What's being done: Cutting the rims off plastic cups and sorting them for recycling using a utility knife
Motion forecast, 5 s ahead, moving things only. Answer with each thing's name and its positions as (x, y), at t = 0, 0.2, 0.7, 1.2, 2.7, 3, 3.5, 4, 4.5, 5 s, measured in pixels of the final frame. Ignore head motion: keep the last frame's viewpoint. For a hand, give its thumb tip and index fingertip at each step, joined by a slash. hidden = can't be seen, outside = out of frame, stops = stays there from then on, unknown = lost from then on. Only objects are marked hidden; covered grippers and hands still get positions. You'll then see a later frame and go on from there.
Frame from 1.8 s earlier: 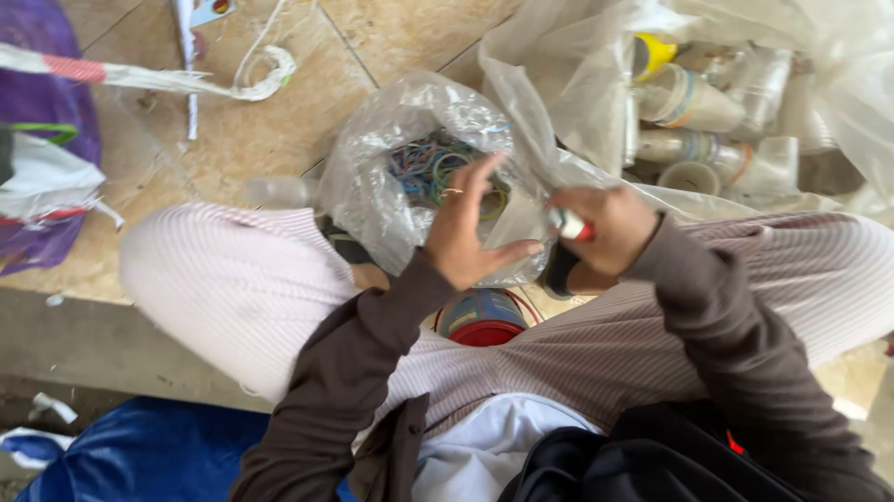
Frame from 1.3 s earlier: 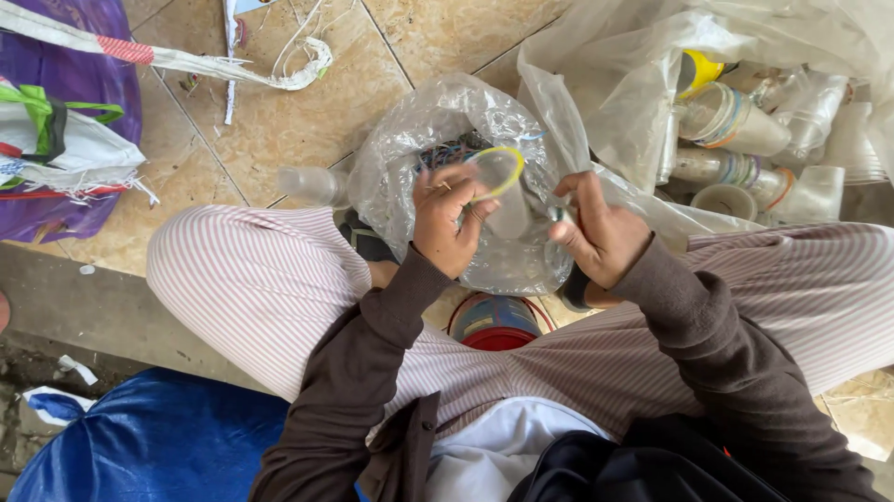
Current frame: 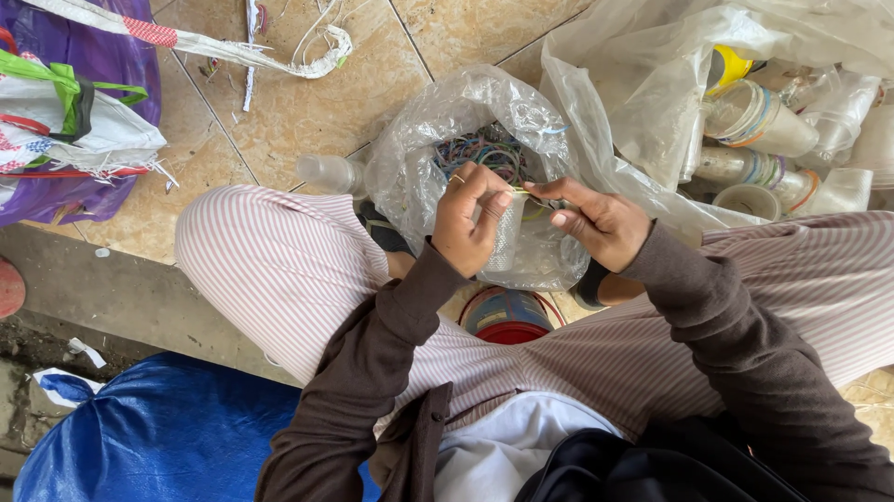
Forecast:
red and black utility knife: (553, 204) (551, 199) (556, 202) (556, 218) (560, 234) (560, 239) (557, 240) (554, 212) (555, 224) (552, 230)
clear cup with yellow rim: (504, 227) (505, 221) (501, 200) (494, 202) (503, 239) (503, 242) (501, 245) (495, 203) (498, 219) (495, 227)
left hand: (507, 189)/(508, 198) (508, 187)/(509, 198) (531, 210)/(510, 197) (531, 219)/(503, 204) (512, 284)/(513, 263) (512, 287)/(518, 259) (503, 297)/(520, 266) (512, 231)/(498, 195) (505, 261)/(510, 228) (505, 266)/(512, 236)
right hand: (551, 216)/(531, 192) (546, 210)/(529, 186) (549, 217)/(536, 165) (552, 240)/(538, 178) (559, 257)/(530, 196) (561, 262)/(533, 210) (558, 261)/(533, 216) (553, 233)/(536, 169) (555, 247)/(531, 191) (552, 248)/(529, 202)

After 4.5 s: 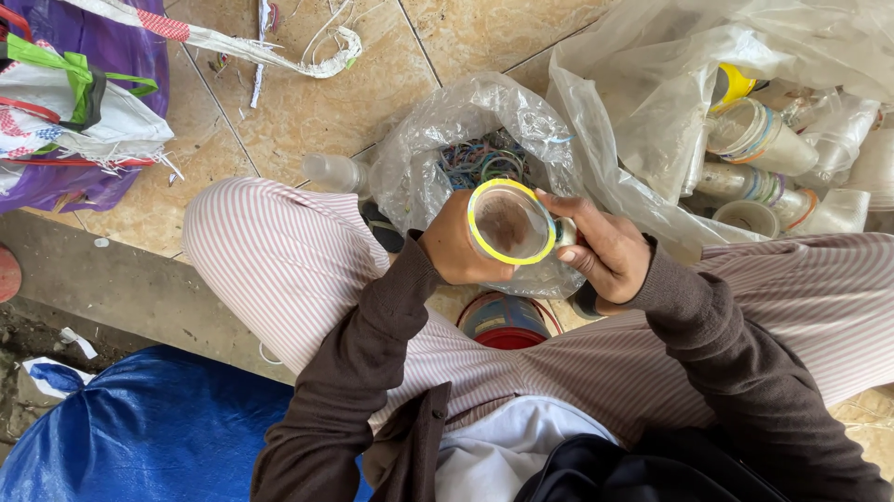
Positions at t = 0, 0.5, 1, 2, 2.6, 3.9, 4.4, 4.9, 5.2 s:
red and black utility knife: (564, 231) (561, 237) (562, 210) (568, 225) (565, 233) (555, 219) stops
clear cup with yellow rim: (508, 223) (505, 231) (507, 199) (507, 217) (504, 222) (499, 198) (501, 203) stops
left hand: (513, 266)/(519, 233) (513, 271)/(521, 241) (535, 223)/(511, 169) (514, 252)/(517, 209) (506, 267)/(519, 229) (513, 227)/(508, 184) (515, 234)/(508, 191) (520, 233)/(508, 192) (529, 228)/(506, 188)
right hand: (563, 254)/(542, 197) (560, 254)/(539, 209) (559, 226)/(544, 172) (566, 247)/(545, 198) (568, 253)/(541, 198) (552, 240)/(538, 180) (556, 240)/(540, 190) (555, 241)/(536, 189) (553, 233)/(532, 176)

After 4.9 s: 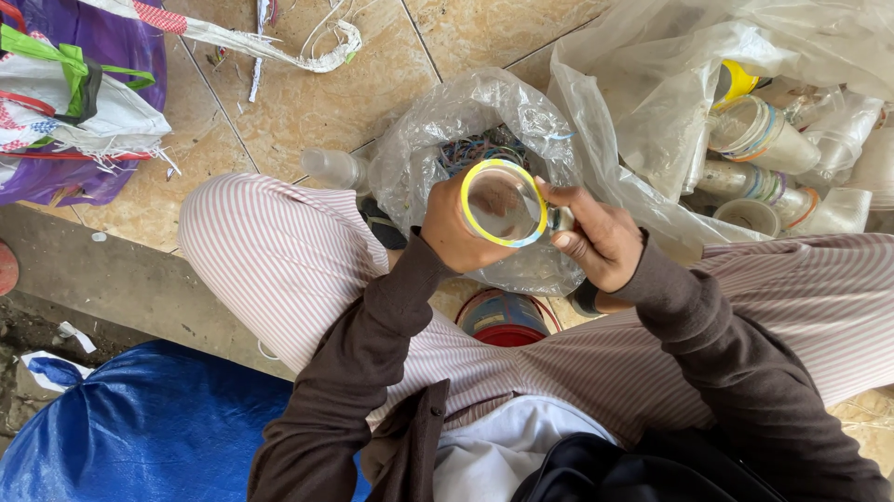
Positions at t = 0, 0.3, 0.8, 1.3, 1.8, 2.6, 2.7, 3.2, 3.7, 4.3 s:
red and black utility knife: (559, 219) (557, 216) (561, 222) (562, 223) (563, 237) (565, 199) (560, 211) (562, 215) (567, 221) (565, 232)
clear cup with yellow rim: (500, 205) (504, 207) (505, 214) (507, 212) (505, 222) (509, 183) (507, 192) (509, 193) (508, 207) (505, 215)
left hand: (521, 230)/(509, 189) (530, 226)/(508, 185) (526, 238)/(511, 194) (515, 248)/(513, 214) (511, 262)/(512, 238) (530, 222)/(504, 161) (526, 218)/(506, 165) (519, 233)/(516, 171) (537, 238)/(516, 189) (521, 259)/(514, 221)
right hand: (556, 238)/(538, 186) (555, 231)/(533, 174) (557, 243)/(537, 195) (559, 241)/(542, 195) (562, 259)/(538, 190) (557, 218)/(543, 172) (549, 222)/(539, 167) (552, 231)/(541, 163) (561, 240)/(543, 184) (566, 255)/(541, 189)

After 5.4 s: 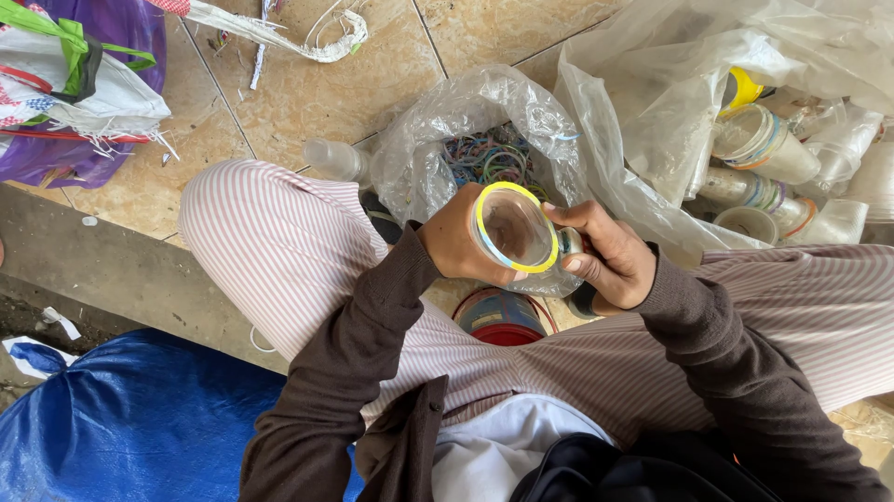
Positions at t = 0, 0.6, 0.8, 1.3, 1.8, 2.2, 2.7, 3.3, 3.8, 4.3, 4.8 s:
red and black utility knife: (568, 243) (571, 244) (570, 246) (566, 253) (562, 251) (575, 260) (589, 243) (785, 178) (875, 112) (888, 168) outside
clear cup with yellow rim: (511, 230) (517, 242) (517, 245) (511, 261) (506, 259) (510, 258) (393, 170) (354, 164) (351, 153) stops
yellow plastic rim ring: hidden hidden hidden hidden hidden (553, 161) (533, 201) hidden hidden hidden hidden
stack of nested clear cups: (768, 145) (768, 145) (768, 145) (768, 145) (768, 145) (768, 145) (768, 145) (768, 145) (768, 145) (763, 127) (778, 146)
left hand: (523, 270)/(519, 251) (524, 286)/(529, 256) (520, 293)/(526, 262) (508, 300)/(528, 274) (501, 303)/(526, 284) (504, 299)/(536, 274) (417, 189)/(382, 148) (333, 157)/(324, 149) (371, 113)/(313, 64) (429, 130)/(402, 88) (606, 194)/(591, 149)
right hand: (569, 262)/(548, 216) (572, 267)/(548, 217) (569, 267)/(548, 219) (567, 275)/(537, 223) (559, 263)/(535, 234) (569, 218)/(544, 191) (572, 199)/(555, 182) (804, 125)/(799, 85) (849, 108)/(855, 101) (783, 143)/(775, 134) (849, 134)/(850, 133)

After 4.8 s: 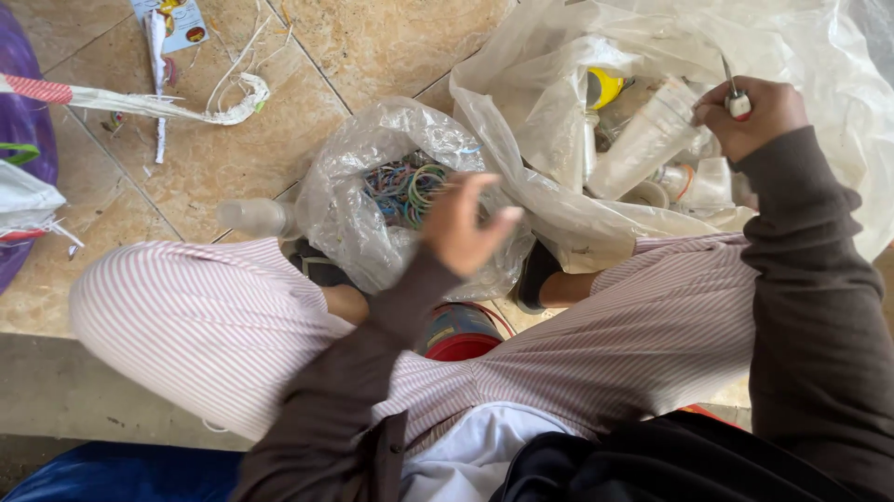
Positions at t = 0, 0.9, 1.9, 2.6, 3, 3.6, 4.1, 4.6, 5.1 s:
red and black utility knife: (736, 100) (685, 99) (501, 220) (502, 229) (503, 228) (505, 229) (506, 225) (502, 218) (506, 229)
clear cup with orange rim: hidden (500, 218) (447, 257) (447, 263) (450, 269) (451, 269) (450, 264) (464, 260) (452, 235)
stack of nested clear cups: (645, 139) (625, 162) stops
left hand: (513, 210)/(490, 171) (519, 246)/(484, 192) (446, 205)/(447, 214) (451, 212)/(449, 223) (456, 212)/(455, 221) (455, 212)/(456, 221) (455, 215)/(456, 224) (477, 224)/(475, 230) (495, 262)/(457, 203)
right hand: (704, 116)/(705, 115) (655, 104)/(669, 100) (507, 221)/(478, 201) (498, 239)/(476, 217) (509, 231)/(474, 213) (510, 233)/(475, 213) (500, 231)/(474, 218) (494, 229)/(475, 190) (503, 244)/(481, 196)

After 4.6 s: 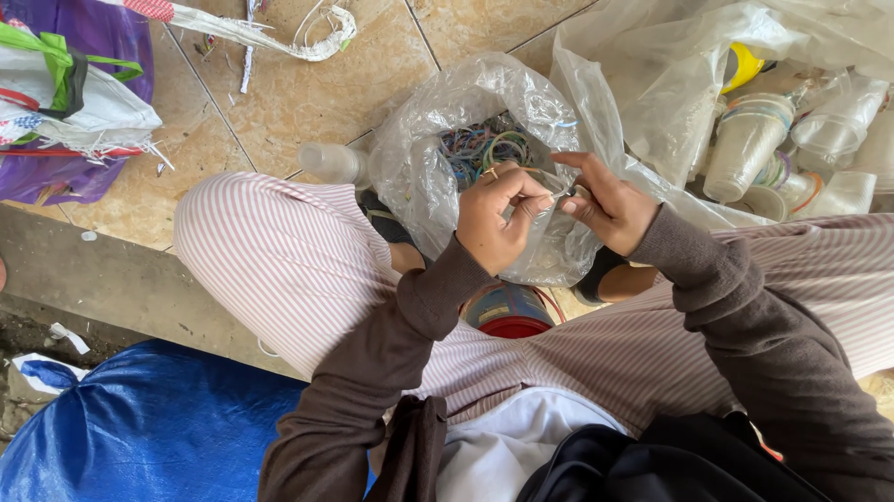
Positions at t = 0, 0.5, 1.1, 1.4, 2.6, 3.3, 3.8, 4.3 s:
red and black utility knife: (577, 192) (582, 204) (590, 215) (593, 219) (592, 217) (582, 205) (584, 212) (586, 215)
clear cup with orange rim: (531, 230) (525, 201) (530, 219) (533, 221) (536, 217) (527, 195) (534, 211) (533, 217)
left hand: (552, 194)/(548, 201) (566, 236)/(535, 168) (550, 265)/(553, 197) (549, 272)/(556, 207) (544, 261)/(553, 199) (568, 233)/(536, 151) (567, 259)/(549, 163) (553, 270)/(559, 175)
right hand: (565, 203)/(553, 158) (577, 219)/(561, 165) (585, 240)/(570, 185) (586, 241)/(572, 192) (588, 241)/(569, 184) (575, 225)/(572, 167) (570, 230)/(572, 169) (577, 232)/(570, 179)

